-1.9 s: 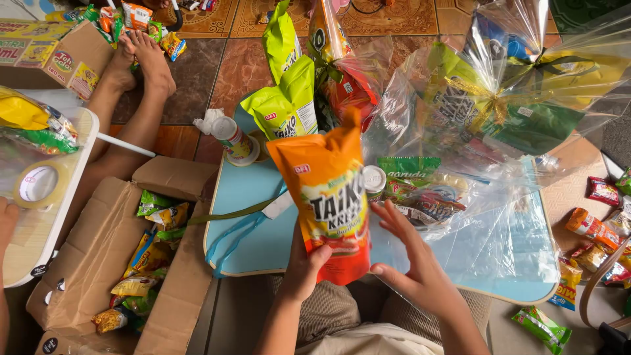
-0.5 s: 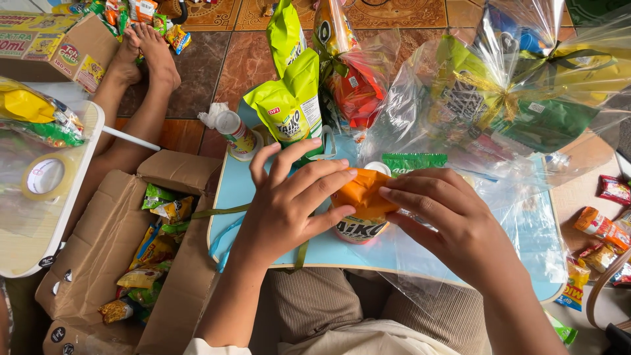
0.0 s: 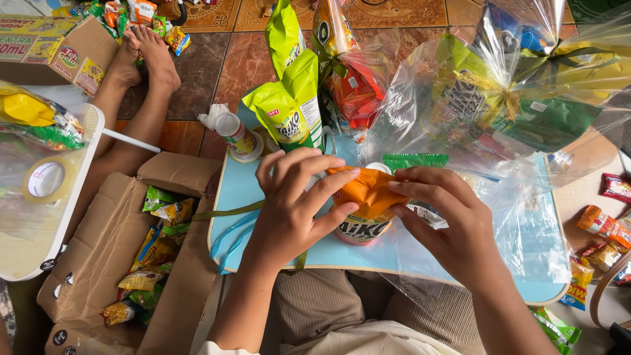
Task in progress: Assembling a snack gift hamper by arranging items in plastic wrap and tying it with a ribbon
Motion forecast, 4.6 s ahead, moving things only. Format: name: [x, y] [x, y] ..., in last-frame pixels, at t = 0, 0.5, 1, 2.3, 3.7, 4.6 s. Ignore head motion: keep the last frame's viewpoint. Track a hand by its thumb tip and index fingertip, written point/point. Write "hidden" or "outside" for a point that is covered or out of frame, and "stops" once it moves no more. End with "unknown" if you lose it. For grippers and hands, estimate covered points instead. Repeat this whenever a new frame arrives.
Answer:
orange Taiko Krezz snack bag: [365, 205] [362, 215] [366, 220] [368, 219] [375, 218] [373, 220]
left hand: [356, 200]/[355, 172] [344, 209]/[349, 201] [336, 215]/[336, 206] [327, 191]/[329, 191] [357, 205]/[345, 206] [338, 199]/[343, 200]
right hand: [397, 208]/[394, 186] [402, 218]/[398, 212] [417, 220]/[415, 213] [417, 204]/[422, 203] [412, 214]/[425, 212] [419, 209]/[418, 186]

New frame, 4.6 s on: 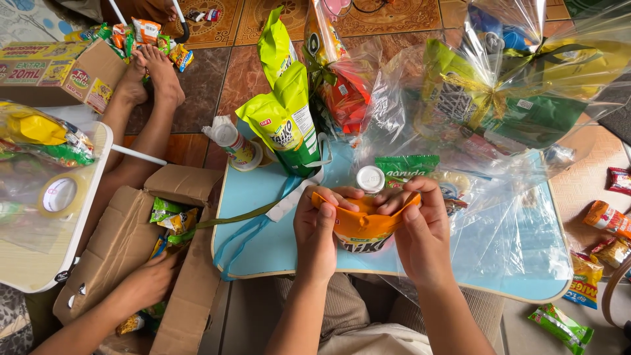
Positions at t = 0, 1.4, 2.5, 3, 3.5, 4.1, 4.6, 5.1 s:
orange Taiko Krezz snack bag: [365, 222] [365, 224] [548, 246] [553, 174] [560, 57] [502, 103] [484, 115] [480, 122]
clear plastic hamper bag: [422, 173] [422, 173] [422, 173] [422, 173] [422, 173] [437, 169] stops
left hand: [328, 203]/[334, 204] [330, 204]/[335, 205] [326, 198]/[326, 182] [373, 154]/[372, 114] [401, 98]/[406, 64] [384, 93]/[395, 73] [382, 82]/[386, 73] [384, 89]/[387, 82]
right hand: [409, 210]/[409, 187] [365, 245]/[370, 225] outside/[629, 209] unknown

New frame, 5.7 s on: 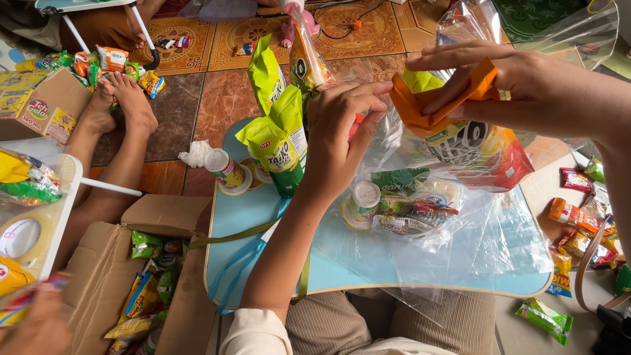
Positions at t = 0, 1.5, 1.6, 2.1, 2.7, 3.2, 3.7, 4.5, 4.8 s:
orange Taiko Krezz snack bag: [463, 138] [449, 151] [449, 154] [443, 162] [438, 169] [430, 177] [430, 173] [436, 174] [437, 178]
clear plastic hamper bag: [421, 176] [413, 177] [412, 178] [413, 177] [408, 178] [405, 178] [406, 177] [412, 177] [413, 180]
left hand: [380, 113]/[383, 111] [377, 111]/[379, 110] [377, 111]/[379, 110] [379, 116]/[383, 115] [380, 118]/[384, 118] [375, 113]/[379, 111] [378, 122]/[378, 120] [382, 124]/[381, 123] [384, 124]/[381, 126]
right hand: [462, 104]/[426, 111] [431, 138]/[389, 116] [427, 141]/[389, 121] [419, 152]/[413, 151] [401, 170]/[405, 166] [379, 177]/[393, 168] [407, 164]/[393, 158] [431, 155]/[434, 152] [423, 153]/[441, 150]

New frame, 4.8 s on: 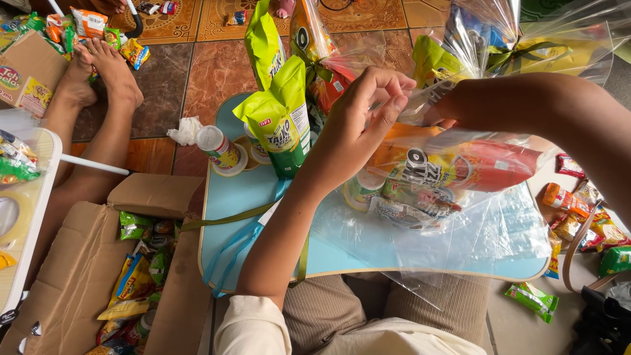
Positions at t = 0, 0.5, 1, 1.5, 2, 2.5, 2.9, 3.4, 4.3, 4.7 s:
orange Taiko Krezz snack bag: [449, 163] [458, 172] [458, 172] [458, 172] [440, 161] [442, 157] [441, 155] [440, 150] [441, 163] [441, 162]
clear plastic hamper bag: [434, 165] [441, 166] [475, 180] [463, 177] [452, 166] [460, 162] [471, 163] [465, 162] [474, 164] [475, 162]
left hand: [401, 101]/[397, 104] [402, 101]/[397, 98] [482, 134]/[505, 120] [492, 121]/[499, 136] [463, 147]/[468, 142] [461, 150]/[471, 129] [461, 148]/[470, 128] [461, 139]/[467, 124] [462, 160]/[459, 146] [460, 163]/[458, 146]
right hand: [433, 135]/[452, 132] [474, 115]/[450, 117] [576, 162]/[573, 141] [556, 143]/[541, 139] [557, 121]/[546, 119] [562, 119]/[563, 113] [568, 109]/[577, 106] [562, 106]/[579, 105] [560, 98]/[572, 101] [567, 97]/[577, 100]

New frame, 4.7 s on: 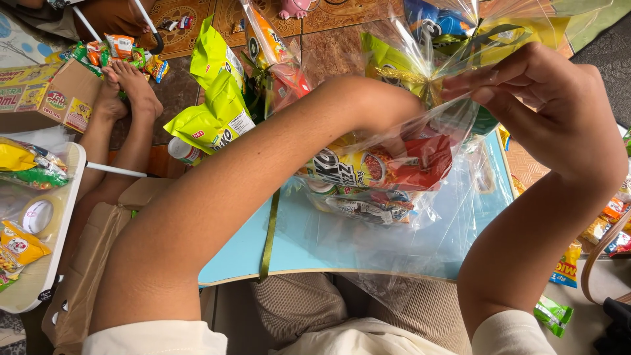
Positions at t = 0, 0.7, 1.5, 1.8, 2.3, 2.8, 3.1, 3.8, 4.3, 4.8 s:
left hand: [397, 166]/[401, 146] [381, 180]/[401, 151] [309, 157]/[320, 120] [307, 163]/[312, 139] [307, 168]/[319, 140] [330, 153]/[348, 141] [343, 140]/[351, 138] [377, 153]/[392, 147] [377, 178]/[400, 145] [388, 156]/[412, 145]
right hand: [478, 91]/[487, 93] [478, 92]/[485, 93] [485, 97]/[499, 97] [485, 101]/[504, 104] [483, 103]/[503, 106] [488, 105]/[504, 107] [483, 104]/[495, 101] [483, 104]/[503, 105] [478, 98]/[487, 94] [480, 98]/[498, 99]

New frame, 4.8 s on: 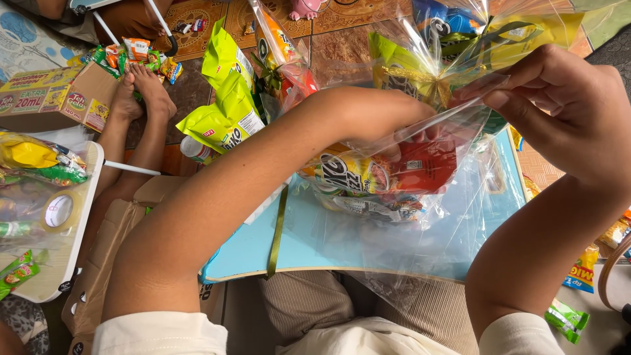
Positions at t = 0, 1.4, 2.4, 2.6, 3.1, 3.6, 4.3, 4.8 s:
clear plastic hamper bag: [394, 168] [388, 162] [387, 161] [387, 160] [388, 153] stops
left hand: [396, 156]/[420, 145] [334, 128]/[331, 129] [357, 136]/[327, 126] [385, 101]/[357, 135] [247, 150]/[219, 123] [278, 128]/[281, 121] [276, 127]/[275, 127] [278, 127]/[278, 125]
right hand: [487, 97]/[506, 97] [500, 103]/[505, 90] [503, 102]/[509, 94] [503, 105]/[511, 91] [505, 110]/[505, 100] [518, 131]/[520, 98] [485, 141]/[492, 129] [488, 140]/[492, 130]

